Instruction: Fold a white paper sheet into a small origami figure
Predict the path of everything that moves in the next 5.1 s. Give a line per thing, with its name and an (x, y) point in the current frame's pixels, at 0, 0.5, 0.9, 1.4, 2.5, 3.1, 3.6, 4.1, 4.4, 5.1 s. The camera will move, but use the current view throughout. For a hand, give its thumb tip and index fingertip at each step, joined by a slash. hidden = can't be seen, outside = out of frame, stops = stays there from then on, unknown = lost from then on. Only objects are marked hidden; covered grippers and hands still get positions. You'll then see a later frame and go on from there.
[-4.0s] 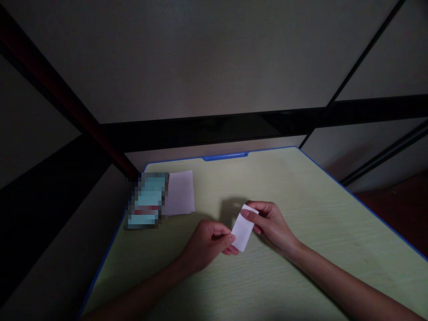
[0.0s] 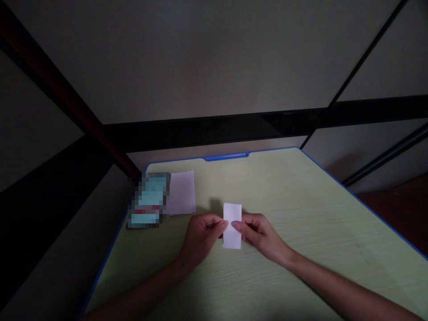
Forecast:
creased white paper sheet: (232, 226) (230, 222) (229, 220) (226, 218) (261, 250) (237, 263) (240, 277) (243, 267) (251, 275) (235, 236)
left hand: (228, 222)/(227, 235) (226, 219)/(226, 231) (224, 217)/(225, 228) (230, 226)/(228, 227) (216, 233)/(201, 245) (232, 243)/(222, 256) (219, 241)/(207, 255) (238, 248)/(227, 261) (236, 255)/(221, 268) (223, 223)/(218, 241)
right hand: (234, 224)/(239, 240) (231, 226)/(239, 245) (231, 228)/(234, 243) (237, 222)/(243, 237) (263, 225)/(269, 239) (238, 247)/(250, 259) (277, 239)/(285, 261) (241, 249)/(256, 260) (253, 252)/(261, 265) (242, 225)/(254, 243)

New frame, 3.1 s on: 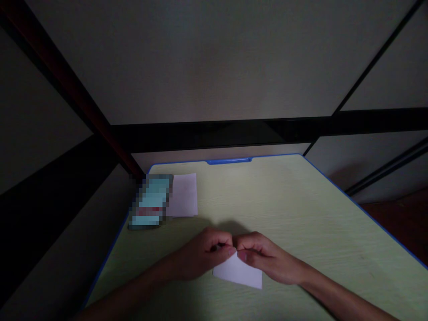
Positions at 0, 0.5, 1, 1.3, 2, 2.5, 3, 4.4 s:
creased white paper sheet: (238, 268) (241, 282) (244, 273) (251, 281) (236, 241) (225, 240) (229, 237) (232, 228)
left hand: (233, 248)/(223, 260) (221, 245)/(209, 258) (239, 253)/(228, 265) (237, 259)/(222, 273) (225, 227)/(219, 245) (220, 224)/(219, 239) (229, 233)/(232, 231) (227, 231)/(223, 220)
right hand: (239, 252)/(251, 265) (279, 245)/(287, 268) (242, 254)/(257, 266) (255, 257)/(261, 271) (243, 230)/(256, 249) (237, 237)/(246, 240) (234, 255)/(241, 258) (239, 230)/(236, 233)

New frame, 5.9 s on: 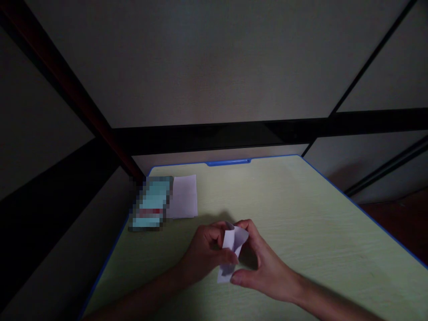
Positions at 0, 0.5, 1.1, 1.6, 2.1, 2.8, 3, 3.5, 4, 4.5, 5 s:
creased white paper sheet: (231, 251) (233, 221) (230, 215) (234, 203) (231, 228) (235, 215) (241, 252) (233, 265) (233, 250) (236, 256) (238, 255)
left hand: (243, 257)/(230, 261) (217, 215)/(216, 214) (206, 205)/(198, 215) (213, 209)/(211, 207) (223, 223)/(222, 231) (218, 220)/(222, 213) (219, 216)/(228, 222) (228, 234)/(226, 238) (224, 224)/(221, 228) (224, 230)/(231, 217) (229, 244)/(242, 223)
right hand: (231, 278)/(235, 239) (251, 214)/(247, 213) (252, 212)/(248, 213) (241, 225)/(242, 223) (242, 229)/(242, 226) (260, 205)/(262, 207) (253, 213)/(254, 217) (253, 213)/(253, 219) (242, 225)/(241, 238) (243, 225)/(243, 240) (247, 224)/(247, 241)

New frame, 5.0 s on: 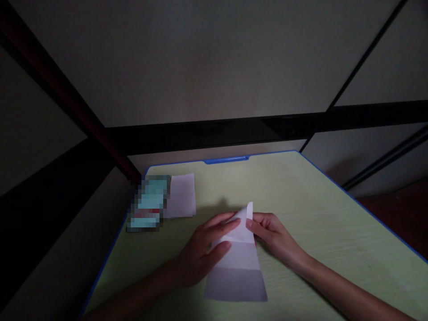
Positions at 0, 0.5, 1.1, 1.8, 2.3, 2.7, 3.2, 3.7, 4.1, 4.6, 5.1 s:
creased white paper sheet: (237, 253) (231, 254) (232, 252) (234, 260) (234, 261) (232, 261) (234, 259) (234, 237) (234, 215) stops
left hand: (228, 242)/(240, 221) (230, 229)/(235, 220) (231, 239)/(227, 248) (234, 245)/(228, 257) (232, 244)/(224, 256) (232, 245)/(223, 256) (232, 237)/(222, 252) (227, 220)/(220, 238) (225, 204)/(223, 213) stops
right hand: (246, 222)/(246, 239) (241, 223)/(248, 242) (239, 225)/(246, 241) (234, 228)/(242, 237) (237, 228)/(243, 238) (237, 230)/(243, 240) (236, 235)/(242, 244) (239, 214)/(242, 223) (238, 197)/(243, 205) stops

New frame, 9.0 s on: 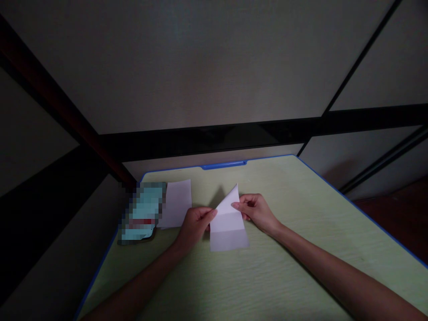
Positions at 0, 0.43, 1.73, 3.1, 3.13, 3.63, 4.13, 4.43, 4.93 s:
creased white paper sheet: (228, 219) (228, 220) (229, 220) (226, 263) (226, 263) (226, 263) (224, 260) (222, 257) (220, 249)
right hand: (233, 204)/(238, 212) (233, 204)/(237, 211) (232, 205)/(238, 212) (220, 241)/(230, 243) (220, 241)/(230, 243) (221, 240)/(228, 243) (219, 236)/(228, 239) (219, 234)/(228, 237) (219, 229)/(229, 234)

